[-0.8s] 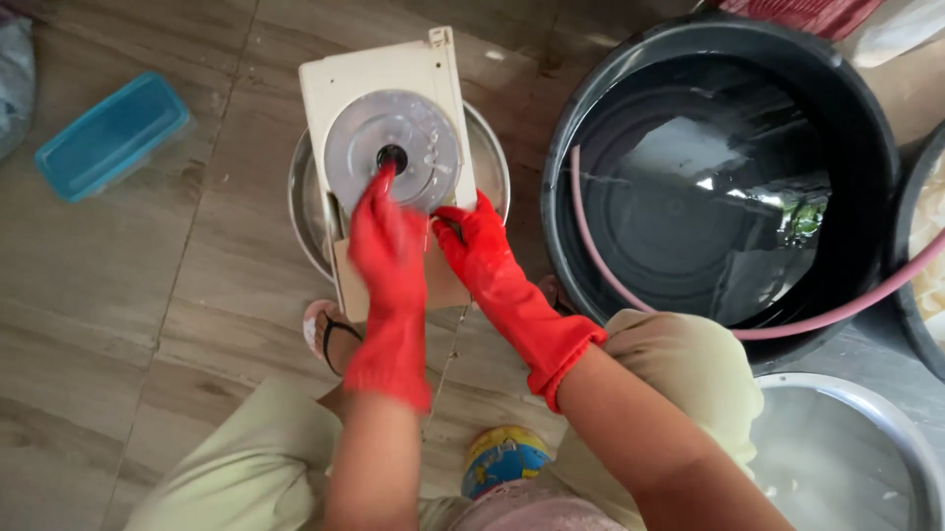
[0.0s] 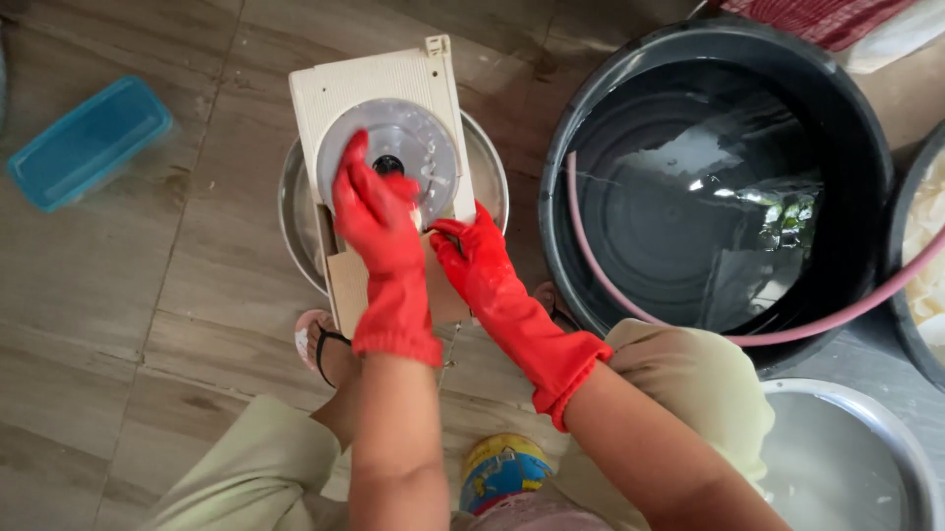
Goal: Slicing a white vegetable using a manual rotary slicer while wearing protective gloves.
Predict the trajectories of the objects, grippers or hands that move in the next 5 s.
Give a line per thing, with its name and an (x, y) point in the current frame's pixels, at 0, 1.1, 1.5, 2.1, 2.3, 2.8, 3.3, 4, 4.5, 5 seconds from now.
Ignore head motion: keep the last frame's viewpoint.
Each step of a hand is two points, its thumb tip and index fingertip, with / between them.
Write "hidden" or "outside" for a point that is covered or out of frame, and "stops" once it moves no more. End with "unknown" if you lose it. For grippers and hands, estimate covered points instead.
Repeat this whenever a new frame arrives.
peeled white vegetable: hidden hidden hidden hidden hidden hidden (399, 202) (413, 204) stops
left hand: (356, 171)/(364, 137) (366, 157)/(371, 127) (362, 157)/(368, 125) (371, 155)/(374, 122) (386, 235)/(390, 204) (387, 233)/(391, 202) (360, 145)/(359, 112) (365, 136)/(360, 101) (379, 143)/(380, 111) (380, 138)/(372, 106)

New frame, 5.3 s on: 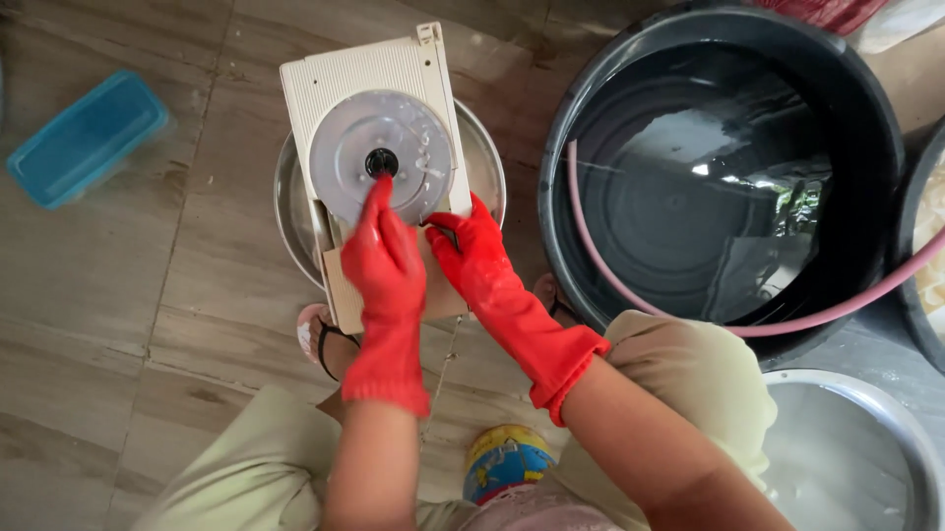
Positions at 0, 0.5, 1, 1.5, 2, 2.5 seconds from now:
left hand: (389, 217)/(393, 182) (392, 210)/(396, 175) (391, 204)/(392, 169) (393, 198)/(393, 165) (398, 191)/(396, 157) (386, 213)/(400, 186)

